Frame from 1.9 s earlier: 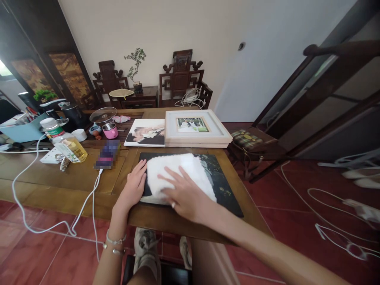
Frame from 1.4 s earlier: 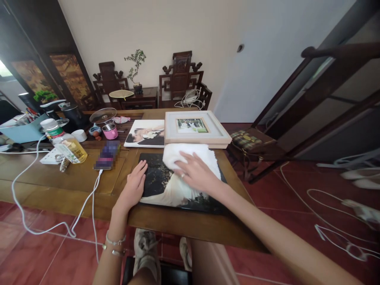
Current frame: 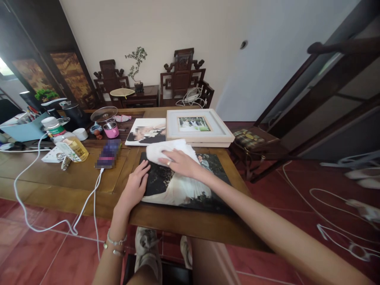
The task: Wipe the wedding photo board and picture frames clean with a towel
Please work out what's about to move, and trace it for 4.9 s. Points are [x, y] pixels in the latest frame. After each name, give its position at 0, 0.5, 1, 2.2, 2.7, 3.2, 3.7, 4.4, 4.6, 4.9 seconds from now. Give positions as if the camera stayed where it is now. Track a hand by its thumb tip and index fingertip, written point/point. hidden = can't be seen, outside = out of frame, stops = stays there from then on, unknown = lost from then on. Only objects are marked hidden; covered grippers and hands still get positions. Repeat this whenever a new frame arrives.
white folded towel: [172, 154] [218, 173] [216, 172] [212, 157] [217, 210] [210, 165] [203, 178] [200, 208] [201, 175] [200, 164]
right hand: [161, 159]/[158, 158] [210, 189]/[209, 193] [212, 185]/[209, 187] [206, 168]/[204, 169] [220, 241]/[219, 246] [202, 178]/[199, 180] [197, 193]/[191, 193] [194, 232]/[185, 234] [192, 184]/[186, 183] [185, 172]/[181, 171]

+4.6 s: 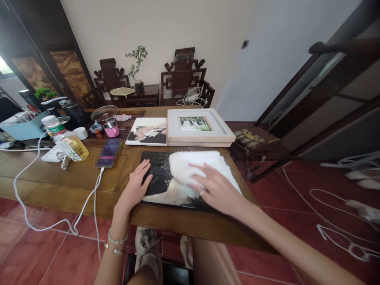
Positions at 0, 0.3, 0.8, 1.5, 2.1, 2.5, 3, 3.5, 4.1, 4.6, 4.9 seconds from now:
white folded towel: [203, 174] [201, 163] [189, 170] [184, 200] [182, 169] [186, 188] [174, 169] [203, 176] [166, 154] [217, 159] [218, 200]
left hand: [152, 175]/[154, 164] [151, 174]/[154, 163] [149, 174]/[154, 164] [148, 174]/[153, 164] [149, 173]/[153, 164] [148, 173]/[153, 164] [142, 166]/[146, 155] [152, 175]/[154, 164] stops
right hand: [194, 183]/[188, 183] [187, 172]/[182, 171] [180, 182]/[173, 180] [173, 225]/[164, 223] [170, 184]/[163, 181] [179, 208]/[169, 207] [163, 190]/[155, 188] [194, 191]/[186, 191] [152, 160]/[150, 162] [209, 169]/[206, 172] [214, 224]/[214, 231]

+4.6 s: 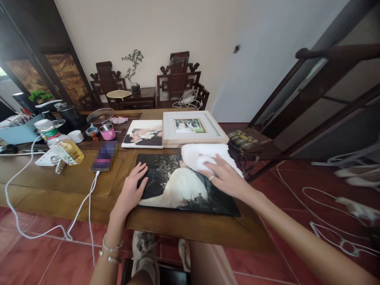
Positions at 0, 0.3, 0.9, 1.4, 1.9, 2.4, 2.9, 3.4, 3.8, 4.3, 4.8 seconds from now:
white folded towel: [211, 161] [212, 202] [211, 158] [218, 201] [209, 159] [215, 211] [202, 164] [195, 199] [185, 161] [180, 185] [181, 169]
right hand: [204, 171]/[201, 173] [208, 226]/[208, 233] [203, 168]/[200, 170] [218, 222]/[217, 230] [202, 170]/[200, 172] [221, 240]/[220, 248] [192, 177]/[187, 178] [191, 224]/[182, 225] [171, 172]/[167, 170] [175, 208]/[165, 207] [169, 184]/[164, 182]

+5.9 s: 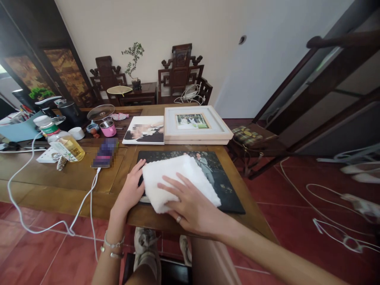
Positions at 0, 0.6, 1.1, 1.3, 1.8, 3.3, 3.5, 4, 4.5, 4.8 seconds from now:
white folded towel: [179, 184] [185, 167] [195, 182] [202, 172] [205, 179] [207, 151] [209, 157] [211, 189] [213, 197] [211, 191]
right hand: [171, 208]/[164, 207] [173, 182]/[166, 180] [192, 206]/[184, 209] [197, 190]/[192, 192] [197, 199]/[193, 202] [199, 162]/[198, 164] [200, 170]/[198, 171] [207, 211]/[204, 215] [206, 219]/[203, 226] [206, 213]/[201, 217]

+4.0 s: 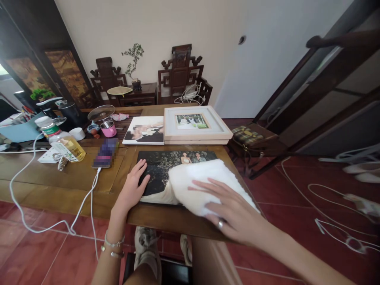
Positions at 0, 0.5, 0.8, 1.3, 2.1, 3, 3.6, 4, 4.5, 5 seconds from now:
white folded towel: [210, 188] [212, 196] [210, 190] [211, 173] [211, 159] [212, 162] [204, 167] [215, 177] [211, 160] [191, 200]
right hand: [206, 210]/[203, 214] [205, 218]/[202, 225] [205, 212]/[200, 216] [199, 189]/[194, 189] [200, 170]/[198, 168] [201, 174]/[198, 173] [198, 182]/[193, 182] [206, 195]/[203, 198] [203, 173]/[202, 176] [186, 223]/[177, 225]

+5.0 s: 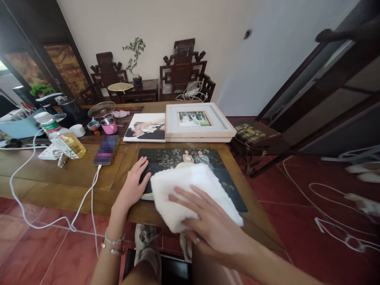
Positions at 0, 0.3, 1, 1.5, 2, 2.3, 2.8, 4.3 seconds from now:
white folded towel: [193, 198] [202, 159] [190, 178] [188, 167] [186, 165] [181, 156] [186, 181] [174, 165]
left hand: [150, 173]/[151, 161] [150, 173]/[152, 161] [150, 173]/[151, 161] [150, 173]/[150, 161] [149, 173]/[150, 161] [149, 173]/[150, 161] [148, 173]/[151, 161] [141, 167]/[144, 155]
right hand: [188, 222]/[179, 223] [191, 171]/[186, 171] [182, 197]/[174, 197] [175, 181]/[168, 179] [174, 180]/[168, 177] [167, 167]/[163, 164] [175, 200]/[168, 199] [158, 181]/[153, 179]

